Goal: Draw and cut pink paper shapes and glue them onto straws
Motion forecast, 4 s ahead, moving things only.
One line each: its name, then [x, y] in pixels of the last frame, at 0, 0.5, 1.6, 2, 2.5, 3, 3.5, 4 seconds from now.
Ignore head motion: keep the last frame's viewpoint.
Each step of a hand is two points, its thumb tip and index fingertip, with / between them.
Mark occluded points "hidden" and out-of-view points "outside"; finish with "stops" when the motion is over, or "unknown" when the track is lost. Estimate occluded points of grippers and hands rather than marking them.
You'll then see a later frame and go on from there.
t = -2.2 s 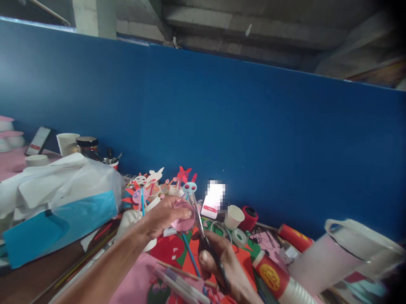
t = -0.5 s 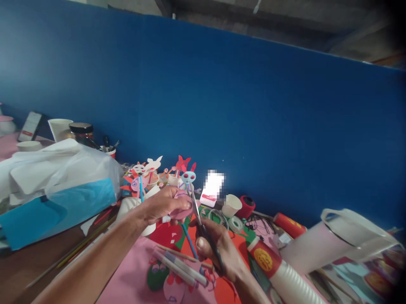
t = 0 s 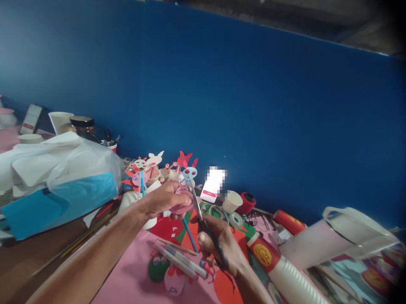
black-handled scissors: [202, 222] [202, 221] [225, 208] [233, 206] [234, 205] [214, 213] [205, 218] [207, 217]
pink paper circle: [182, 201] [182, 200] [202, 224] [207, 224] [203, 214] [184, 191] [186, 193] [190, 197]
left hand: [192, 201]/[193, 206] [192, 201]/[191, 205] [205, 229]/[194, 234] [213, 218]/[211, 226] [216, 213]/[213, 212] [195, 187]/[194, 185] [197, 190]/[197, 188] [200, 194]/[201, 193]
right hand: [196, 239]/[191, 227] [194, 240]/[191, 227] [208, 223]/[215, 199] [218, 213]/[221, 202] [221, 212]/[223, 203] [204, 220]/[205, 209] [197, 232]/[196, 218] [198, 230]/[197, 218]

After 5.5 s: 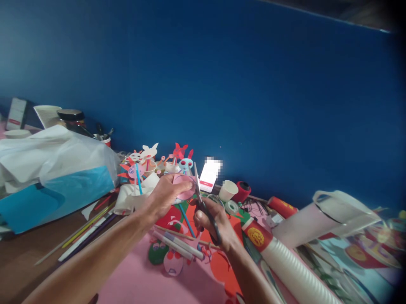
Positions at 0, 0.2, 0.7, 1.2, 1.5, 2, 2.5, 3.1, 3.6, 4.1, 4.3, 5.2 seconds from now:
left hand: [195, 184]/[196, 183] [195, 184]/[196, 183] [193, 184]/[194, 185] [194, 187]/[192, 189] [192, 187]/[191, 187] [191, 187]/[190, 187] [191, 189]/[190, 189] [191, 193]/[192, 192] [190, 194]/[189, 191] [190, 190]/[193, 191] [190, 191]/[193, 191] [190, 192]/[188, 195]
right hand: [195, 216]/[192, 207] [195, 215]/[192, 208] [192, 219]/[192, 208] [193, 219]/[190, 209] [193, 218]/[190, 211] [194, 217]/[190, 212] [192, 220]/[190, 212] [193, 219]/[191, 214] [192, 218]/[190, 215] [194, 219]/[191, 214] [194, 220]/[190, 214] [197, 220]/[194, 210]

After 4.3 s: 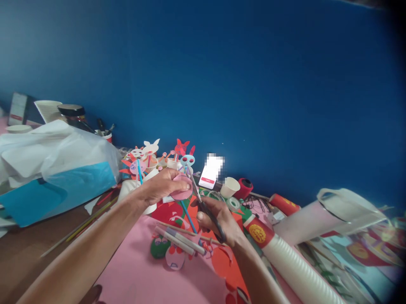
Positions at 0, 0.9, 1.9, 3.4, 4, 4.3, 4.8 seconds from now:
black-handled scissors: [201, 204] [204, 202] [225, 190] [203, 202] stops
pink paper circle: [181, 187] [182, 188] [199, 199] [187, 186] stops
left hand: [192, 187]/[195, 188] [192, 189]/[190, 192] [209, 194]/[206, 197] [194, 182]/[195, 185] [194, 182]/[195, 184] stops
right hand: [196, 216]/[192, 210] [200, 216]/[196, 206] [211, 197]/[215, 189] [198, 212]/[194, 206] [198, 212]/[194, 206] [198, 212]/[194, 205] [195, 214]/[193, 207]

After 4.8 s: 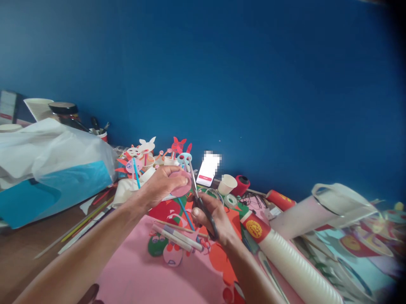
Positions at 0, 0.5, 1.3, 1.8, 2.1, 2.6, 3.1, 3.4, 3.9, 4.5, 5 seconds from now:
left hand: [189, 179]/[190, 180] [187, 182]/[188, 182] [185, 186]/[187, 186] [185, 186]/[186, 185] [186, 182]/[188, 181] [187, 184]/[186, 185] [187, 184]/[187, 185] [186, 184]/[186, 184] [185, 185]/[184, 186] stops
right hand: [191, 211]/[190, 205] [191, 213]/[188, 204] [187, 219]/[186, 206] [188, 217]/[186, 208] [190, 215]/[186, 206] [190, 214]/[186, 207] [192, 214]/[187, 209] [191, 216]/[187, 210] stops

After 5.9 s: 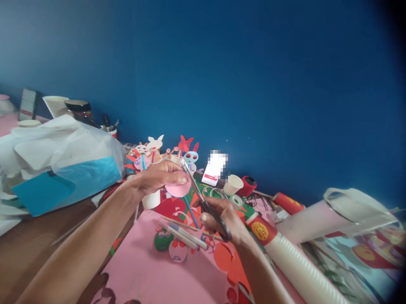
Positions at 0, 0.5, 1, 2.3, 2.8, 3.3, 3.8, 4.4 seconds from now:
black-handled scissors: [204, 203] [205, 203] [205, 205] [205, 204] [206, 204] [205, 203] [208, 202] [214, 192]
pink paper circle: [179, 184] [179, 184] [178, 187] [179, 187] [181, 188] [181, 188] [181, 187] [182, 155]
left hand: [189, 180]/[189, 186] [189, 180]/[189, 187] [188, 184]/[190, 188] [189, 184]/[190, 189] [191, 183]/[191, 189] [191, 184]/[191, 189] [191, 182]/[190, 188] [183, 153]/[183, 157]
right hand: [199, 219]/[193, 210] [200, 218]/[194, 210] [200, 221]/[195, 212] [202, 220]/[198, 212] [202, 220]/[197, 210] [200, 218]/[197, 210] [200, 214]/[199, 206] [208, 200]/[204, 196]

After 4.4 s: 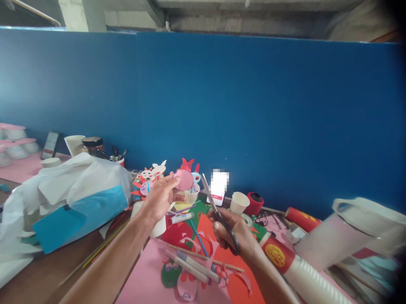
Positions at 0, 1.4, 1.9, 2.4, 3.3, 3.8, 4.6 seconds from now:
black-handled scissors: [217, 215] [247, 255] [247, 256] [241, 251] [239, 256] stops
pink paper circle: [184, 180] [199, 197] [182, 227] [172, 248] [172, 260] [164, 268] [169, 296]
bunch of white markers: [193, 267] [193, 267] [193, 267] [193, 267] [188, 271] [185, 266] [182, 266]
left hand: [184, 178]/[184, 181] [195, 191]/[199, 189] [184, 219]/[186, 222] [171, 241]/[171, 242] [173, 257]/[177, 258] [172, 265]/[178, 266] [171, 286]/[184, 279]
right hand: [211, 223]/[209, 219] [249, 271]/[250, 258] [254, 271]/[252, 254] [247, 256]/[247, 252] [183, 303]/[190, 281] [194, 289]/[199, 294] [205, 275]/[204, 280]

